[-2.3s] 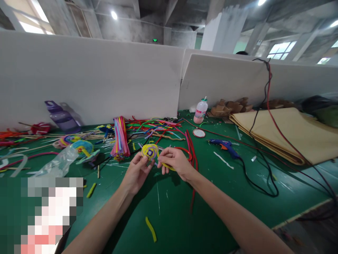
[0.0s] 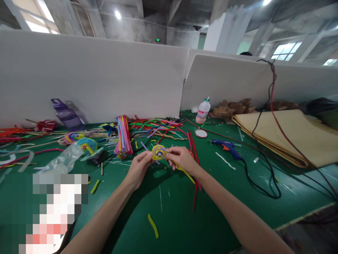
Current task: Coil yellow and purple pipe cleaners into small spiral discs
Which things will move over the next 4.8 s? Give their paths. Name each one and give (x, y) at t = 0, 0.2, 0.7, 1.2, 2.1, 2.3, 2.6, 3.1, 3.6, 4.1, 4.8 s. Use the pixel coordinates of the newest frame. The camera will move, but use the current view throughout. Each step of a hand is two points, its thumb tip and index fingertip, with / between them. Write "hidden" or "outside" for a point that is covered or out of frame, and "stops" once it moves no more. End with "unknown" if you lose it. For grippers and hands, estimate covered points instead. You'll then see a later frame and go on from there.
yellow and purple pipe cleaner spiral: (159, 153) (159, 153) (160, 156) (161, 155) (161, 153) (160, 155) (159, 154) (158, 153) (161, 155) (160, 161) (159, 160)
left hand: (151, 153)/(157, 154) (154, 155)/(155, 155) (156, 158)/(157, 156) (155, 157)/(155, 158) (145, 152)/(147, 143) (150, 157)/(157, 147) (151, 154)/(150, 142) (159, 157)/(154, 143) (158, 158)/(157, 150) (162, 163)/(161, 161) (161, 160)/(162, 162)
right hand: (165, 155)/(165, 159) (166, 156)/(165, 159) (167, 157)/(167, 160) (169, 156)/(169, 160) (169, 156)/(171, 159) (168, 158)/(170, 161) (167, 156)/(169, 160) (165, 155)/(166, 159) (169, 157)/(168, 158) (167, 162)/(166, 163) (165, 159)/(161, 159)

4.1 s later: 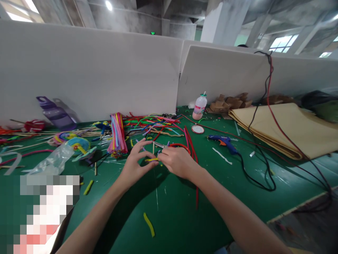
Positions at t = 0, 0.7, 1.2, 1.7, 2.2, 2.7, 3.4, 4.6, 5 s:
left hand: (157, 162)/(156, 159) (155, 158)/(157, 160) (153, 159)/(157, 159) (151, 158)/(155, 159) (152, 160)/(156, 160) (152, 157)/(154, 157) (153, 159)/(157, 157) stops
right hand: (162, 160)/(162, 161) (160, 157)/(156, 157) (160, 159)/(159, 159) (160, 158)/(155, 159) stops

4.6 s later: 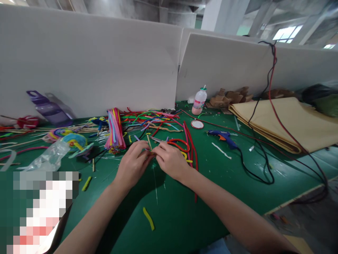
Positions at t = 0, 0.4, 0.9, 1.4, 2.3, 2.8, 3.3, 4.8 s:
yellow and purple pipe cleaner spiral: (151, 152) (151, 152) (152, 151) (156, 153) (157, 154) (156, 155) (155, 154) (155, 158)

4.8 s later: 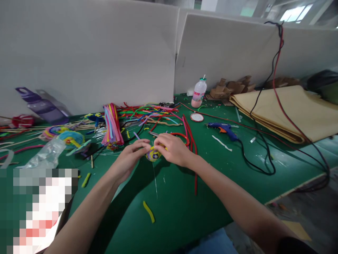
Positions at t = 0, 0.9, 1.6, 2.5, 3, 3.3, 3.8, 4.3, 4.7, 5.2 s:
yellow and purple pipe cleaner spiral: (153, 153) (153, 151) (156, 152) (154, 141) (153, 144) (154, 147) (153, 150) (153, 155) stops
left hand: (150, 147)/(153, 148) (149, 149)/(153, 146) (152, 149)/(153, 148) (144, 142)/(135, 129) (150, 147)/(149, 139) (152, 148)/(151, 141) (150, 147)/(151, 142) (149, 147)/(148, 152) (150, 147)/(149, 152) (152, 148)/(151, 153)
right hand: (156, 147)/(156, 149) (157, 144)/(156, 147) (156, 144)/(156, 147) (159, 137)/(159, 140) (159, 139)/(158, 141) (159, 140)/(159, 143) (157, 143)/(158, 145) (159, 150)/(158, 150) stops

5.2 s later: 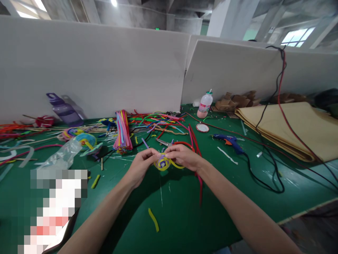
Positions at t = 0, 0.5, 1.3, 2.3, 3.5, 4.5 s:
yellow and purple pipe cleaner spiral: (162, 162) (163, 155) (164, 159) (164, 153) (161, 148) (160, 147)
left hand: (161, 155)/(160, 159) (158, 152)/(158, 155) (160, 154)/(159, 157) (157, 151)/(159, 152) (160, 154)/(161, 148) (157, 152)/(157, 152)
right hand: (165, 157)/(165, 157) (168, 151)/(169, 150) (169, 153)/(169, 154) (169, 150)/(166, 148) (169, 146)/(166, 146) (164, 155)/(162, 152)

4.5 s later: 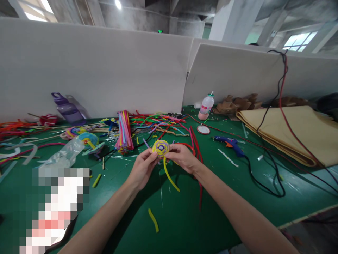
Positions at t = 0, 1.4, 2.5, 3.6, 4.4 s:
yellow and purple pipe cleaner spiral: (161, 148) (162, 149) (160, 155) (154, 154) (142, 150)
scissors with red and yellow handles: (177, 145) (177, 145) (177, 145) (173, 147) (166, 146)
left hand: (158, 153)/(158, 153) (155, 149)/(161, 145) (159, 156)/(162, 152) (155, 150)/(157, 149) (141, 143)/(146, 145)
right hand: (165, 156)/(163, 153) (171, 154)/(165, 154) (164, 155)/(168, 156) (177, 154)/(183, 151) (177, 151)/(174, 139)

